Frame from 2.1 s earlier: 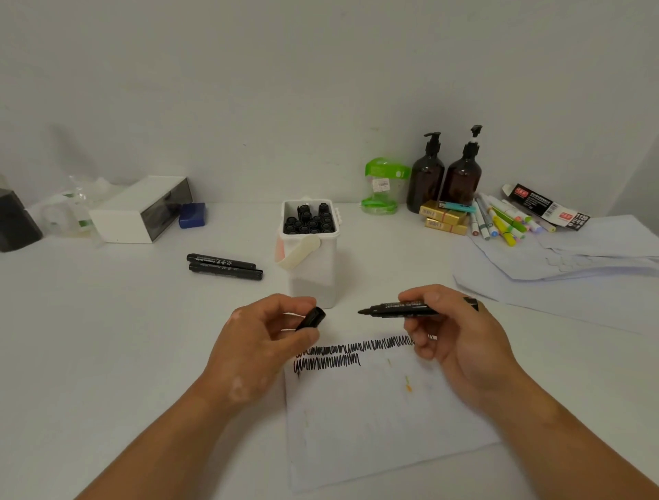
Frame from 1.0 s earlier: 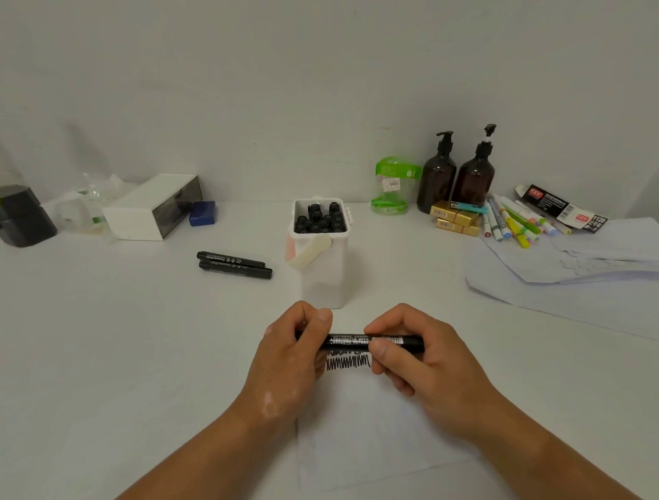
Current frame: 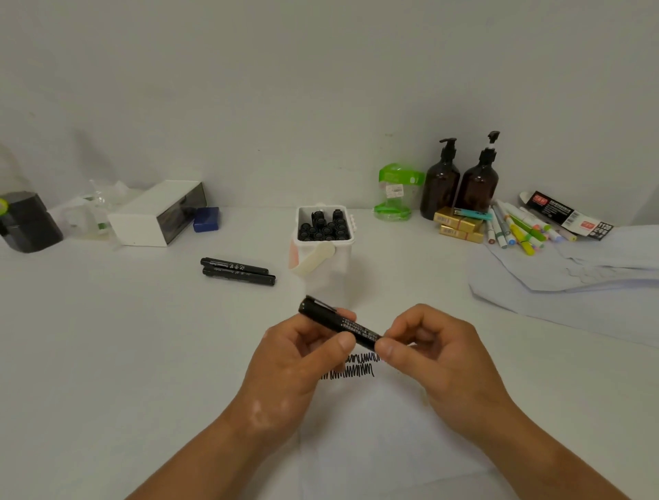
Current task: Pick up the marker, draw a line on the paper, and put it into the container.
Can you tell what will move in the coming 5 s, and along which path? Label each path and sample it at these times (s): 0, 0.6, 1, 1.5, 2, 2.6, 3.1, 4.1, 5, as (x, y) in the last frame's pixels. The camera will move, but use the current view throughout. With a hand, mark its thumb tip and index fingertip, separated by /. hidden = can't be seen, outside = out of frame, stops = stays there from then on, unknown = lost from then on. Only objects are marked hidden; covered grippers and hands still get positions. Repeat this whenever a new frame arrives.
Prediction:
black marker: (350, 328) (362, 357) (433, 283) (337, 139) (307, 200) (310, 222) hidden hidden hidden
black marker: (239, 276) (239, 276) (239, 276) (239, 276) (239, 276) (239, 276) (239, 276) (248, 278) (280, 331)
left hand: (352, 342)/(354, 319) (368, 362)/(378, 357) (306, 313)/(305, 329) (292, 313)/(294, 322) (293, 312)/(295, 320) (292, 312)/(295, 322) (289, 309)/(290, 319) (231, 280)/(244, 266) (285, 328)/(286, 306)
right hand: (381, 350)/(387, 343) (377, 355)/(372, 340) (470, 279)/(457, 276) (345, 100)/(345, 107) (302, 174)/(303, 178) (307, 202)/(316, 209) (352, 192)/(351, 199) (371, 353)/(374, 355) (364, 354)/(367, 355)

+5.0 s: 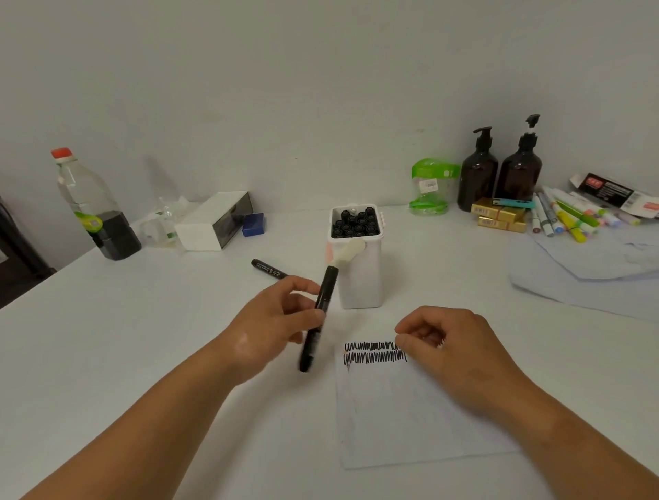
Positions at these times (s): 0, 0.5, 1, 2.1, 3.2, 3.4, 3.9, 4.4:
black marker: (318, 319) (387, 324) (391, 328) (452, 298) (423, 334) (423, 331) (429, 327) (433, 326)
left hand: (322, 316)/(322, 297) (365, 336)/(362, 312) (379, 335)/(387, 331) (404, 366)/(385, 309) (394, 379)/(384, 334) stops
right hand: (396, 339)/(398, 340) (405, 332)/(413, 321) (396, 328)/(399, 326) (437, 293)/(444, 298) (398, 346)/(398, 344) (397, 339)/(400, 339) (402, 338)/(405, 337) (407, 338)/(408, 342)

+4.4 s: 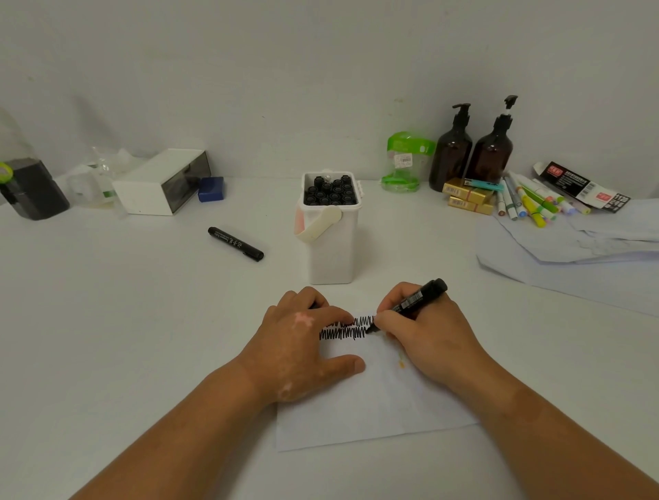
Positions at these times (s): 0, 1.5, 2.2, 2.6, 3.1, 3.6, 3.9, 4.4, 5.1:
black marker: (409, 304) (391, 290) (357, 313) (354, 311) (342, 297) (360, 312) (419, 274) (363, 107) (321, 158)
left hand: (366, 358)/(355, 310) (323, 293)/(341, 294) (320, 278)/(310, 317) (326, 275)/(308, 308) (346, 296)/(355, 286) (356, 317)/(366, 320) (305, 283)/(309, 284) (286, 286)/(288, 286) (289, 283)/(290, 282)
right hand: (379, 316)/(381, 319) (401, 287)/(388, 280) (358, 317)/(361, 308) (360, 316)/(358, 309) (354, 322)/(353, 317) (381, 302)/(374, 300) (450, 258)/(442, 266) (377, 70)/(376, 81) (317, 129)/(319, 135)

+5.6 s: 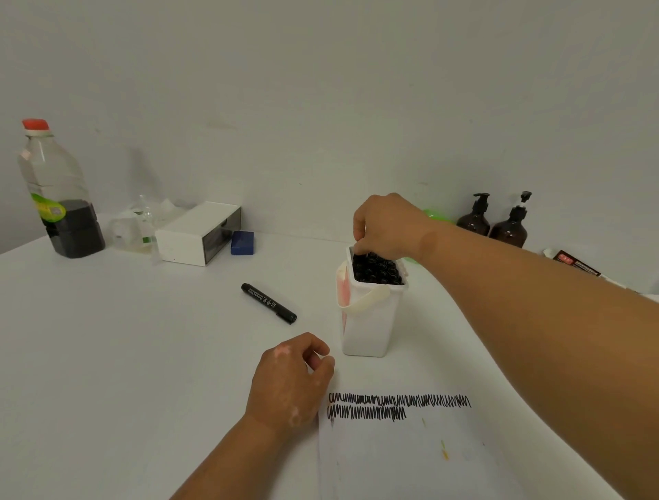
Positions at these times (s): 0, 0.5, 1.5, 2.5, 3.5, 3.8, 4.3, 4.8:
black marker: (269, 303) (269, 303) (269, 303) (333, 378) (425, 391) (429, 396) (436, 399) (505, 373)
left hand: (329, 353)/(330, 352) (329, 353)/(330, 354) (287, 332)/(294, 325) (346, 350)/(343, 354) (413, 400)/(405, 403) (421, 406)/(405, 409) (427, 405)/(412, 415) (425, 433)/(401, 371)
right hand: (357, 244)/(365, 239) (375, 235)/(364, 241) (429, 389)/(431, 390) (425, 397)/(427, 399) (426, 391)/(426, 391) (431, 395)/(424, 397) (440, 398)/(435, 401) (482, 364)/(493, 374)

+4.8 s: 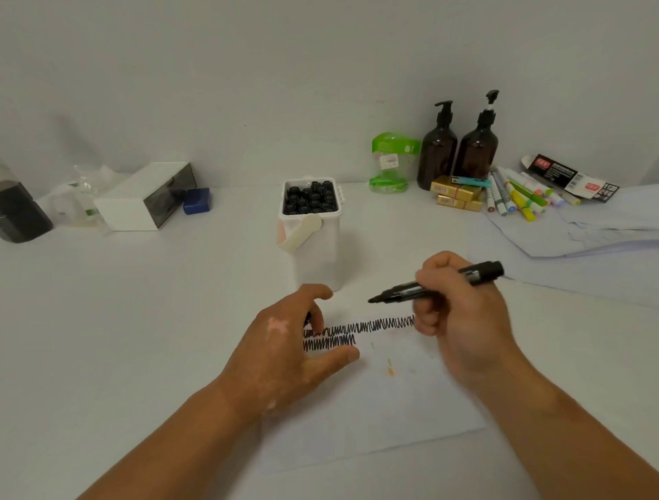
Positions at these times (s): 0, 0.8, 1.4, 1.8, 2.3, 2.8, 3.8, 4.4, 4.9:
black marker: (437, 283) (397, 315) (402, 309) (411, 305) (422, 279) (399, 287) (333, 316) (337, 306) (308, 293)
left hand: (358, 354)/(337, 300) (359, 371)/(346, 319) (359, 372)/(345, 320) (358, 371)/(344, 321) (308, 314)/(301, 283) (322, 311)/(332, 294) (300, 278)/(292, 320) (315, 298)/(303, 301) (315, 288)/(326, 273)
right hand: (413, 279)/(423, 287) (371, 327)/(369, 324) (375, 321)/(375, 320) (383, 316)/(381, 317) (395, 283)/(395, 274) (411, 277)/(401, 282) (333, 325)/(342, 314) (350, 316)/(353, 305) (336, 330)/(334, 325)

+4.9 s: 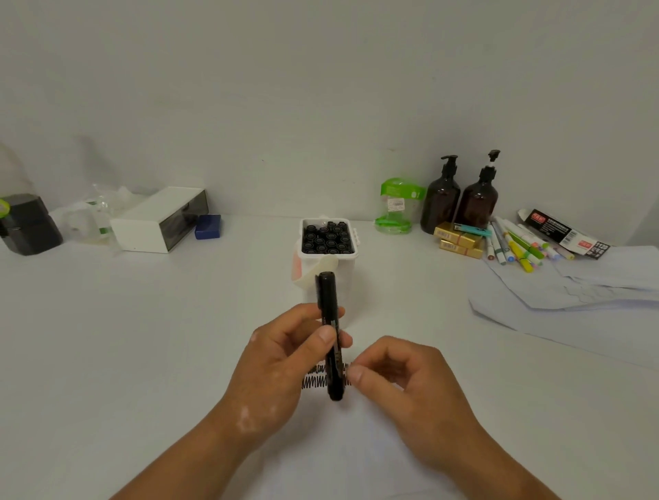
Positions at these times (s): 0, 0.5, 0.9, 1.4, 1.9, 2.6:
black marker: (332, 336) (381, 298) (341, 168) (319, 211) (315, 220) (317, 231)
left hand: (334, 329)/(345, 315) (311, 319)/(318, 349) (258, 301)/(261, 320) (260, 304)/(263, 314) (264, 309)/(266, 318) (262, 313)/(264, 322)
right hand: (353, 374)/(349, 368) (405, 280)/(407, 278) (346, 137)/(344, 140) (315, 185)/(313, 199) (308, 205)/(315, 201) (313, 207)/(324, 215)

